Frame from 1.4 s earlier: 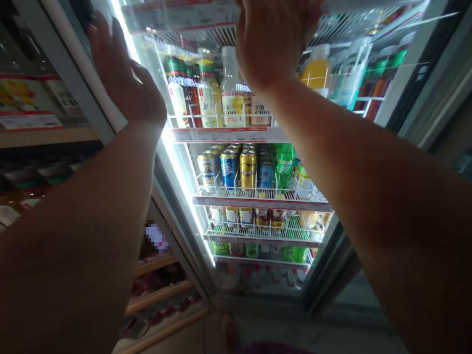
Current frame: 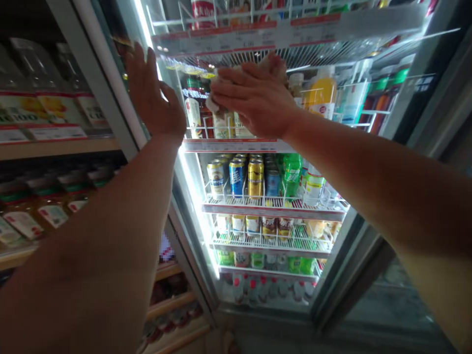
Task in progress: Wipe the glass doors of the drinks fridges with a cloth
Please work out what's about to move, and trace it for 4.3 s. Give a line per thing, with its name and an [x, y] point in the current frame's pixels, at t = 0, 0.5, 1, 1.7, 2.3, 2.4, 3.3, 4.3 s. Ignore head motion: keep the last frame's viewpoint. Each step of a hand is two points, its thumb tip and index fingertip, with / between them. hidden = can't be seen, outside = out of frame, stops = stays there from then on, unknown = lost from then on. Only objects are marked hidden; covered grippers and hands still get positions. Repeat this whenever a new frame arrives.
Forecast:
off-white patterned cloth: [247, 87] [254, 66] [242, 31] [244, 54] [284, 63] [303, 49] [323, 65] [313, 30]
right hand: [241, 114]/[208, 101] [237, 90]/[208, 69] [225, 48]/[205, 29] [225, 85]/[192, 72] [266, 90]/[239, 68] [279, 75]/[257, 43] [307, 85]/[284, 57] [292, 62]/[265, 33]

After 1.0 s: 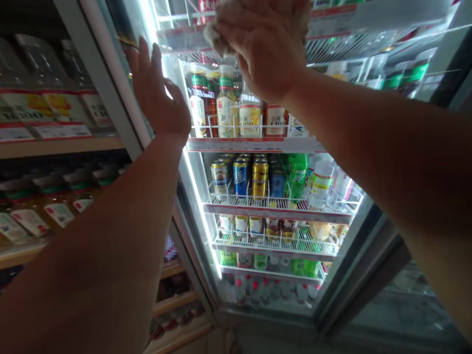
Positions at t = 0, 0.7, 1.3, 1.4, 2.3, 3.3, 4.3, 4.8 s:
off-white patterned cloth: [251, 24] [253, 49] [296, 58] [317, 43] [339, 59] [328, 22] [318, 46] [281, 87]
left hand: [171, 73]/[154, 45] [171, 73]/[154, 45] [173, 77]/[156, 46] [173, 77]/[156, 47] [176, 76]/[153, 48] [171, 78]/[152, 48] [176, 77]/[154, 49] [171, 86]/[153, 47]
right hand: [233, 42]/[213, 22] [232, 82]/[198, 68] [275, 87]/[247, 63] [290, 71]/[267, 36] [320, 81]/[295, 51] [304, 56]/[276, 26] [300, 68]/[277, 27] [252, 104]/[253, 63]

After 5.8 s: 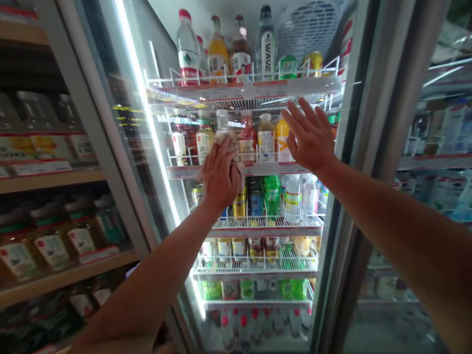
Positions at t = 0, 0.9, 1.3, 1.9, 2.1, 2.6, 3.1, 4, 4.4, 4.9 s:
off-white patterned cloth: [223, 160] [243, 172] [234, 150] [246, 181] [207, 145] [219, 180] [228, 187] [207, 173] [235, 186] [227, 196]
left hand: [235, 166]/[239, 148] [257, 179]/[267, 164] [252, 165]/[257, 143] [257, 196]/[271, 185] [231, 162]/[234, 140] [235, 197]/[245, 182] [242, 198]/[250, 181] [222, 184]/[223, 160] [246, 197]/[258, 179] [240, 203]/[244, 184]
right hand: [289, 135]/[277, 109] [291, 135]/[278, 113] [292, 135]/[281, 113] [293, 135]/[281, 113] [291, 136]/[280, 113] [291, 136]/[281, 113] [292, 135]/[281, 112] [296, 134]/[284, 117] [296, 133]/[284, 117] [297, 141]/[286, 117]

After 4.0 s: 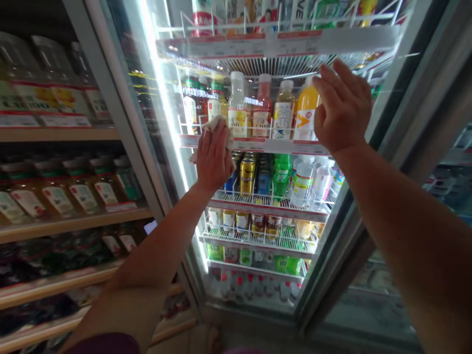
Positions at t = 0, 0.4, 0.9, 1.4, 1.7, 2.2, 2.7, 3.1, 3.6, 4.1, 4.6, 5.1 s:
off-white patterned cloth: [214, 141] [241, 158] [233, 168] [244, 177] [215, 157] [236, 167] [218, 154] [201, 154] [188, 155] [180, 154] [166, 145] [189, 140]
left hand: [229, 154]/[231, 128] [252, 171]/[267, 153] [246, 176]/[252, 157] [252, 189]/[267, 176] [226, 171]/[229, 144] [246, 180]/[257, 154] [233, 160]/[233, 132] [219, 165]/[217, 140] [204, 167]/[204, 143] [200, 169]/[198, 146] [189, 159]/[181, 132] [209, 155]/[209, 130]
right hand: [320, 102]/[308, 79] [320, 100]/[308, 79] [319, 111]/[311, 79] [317, 126]/[311, 95] [315, 126]/[311, 94] [305, 131]/[314, 99] [305, 133]/[312, 103] [300, 142]/[311, 111] [305, 145]/[313, 117] [303, 149]/[316, 121] stops

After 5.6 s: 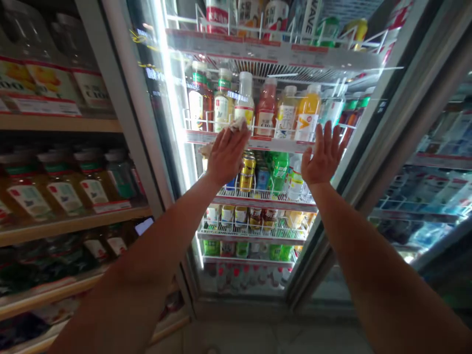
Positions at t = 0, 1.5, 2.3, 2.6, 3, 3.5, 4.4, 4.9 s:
off-white patterned cloth: [227, 142] [235, 192] [188, 172] [220, 196] [213, 150] [239, 148] [269, 186] [260, 131]
left hand: [239, 156]/[251, 132] [238, 200]/[257, 196] [204, 183]/[201, 164] [230, 203]/[238, 190] [229, 162]/[224, 138] [250, 165]/[258, 141] [274, 193]/[294, 183] [267, 154]/[282, 126]

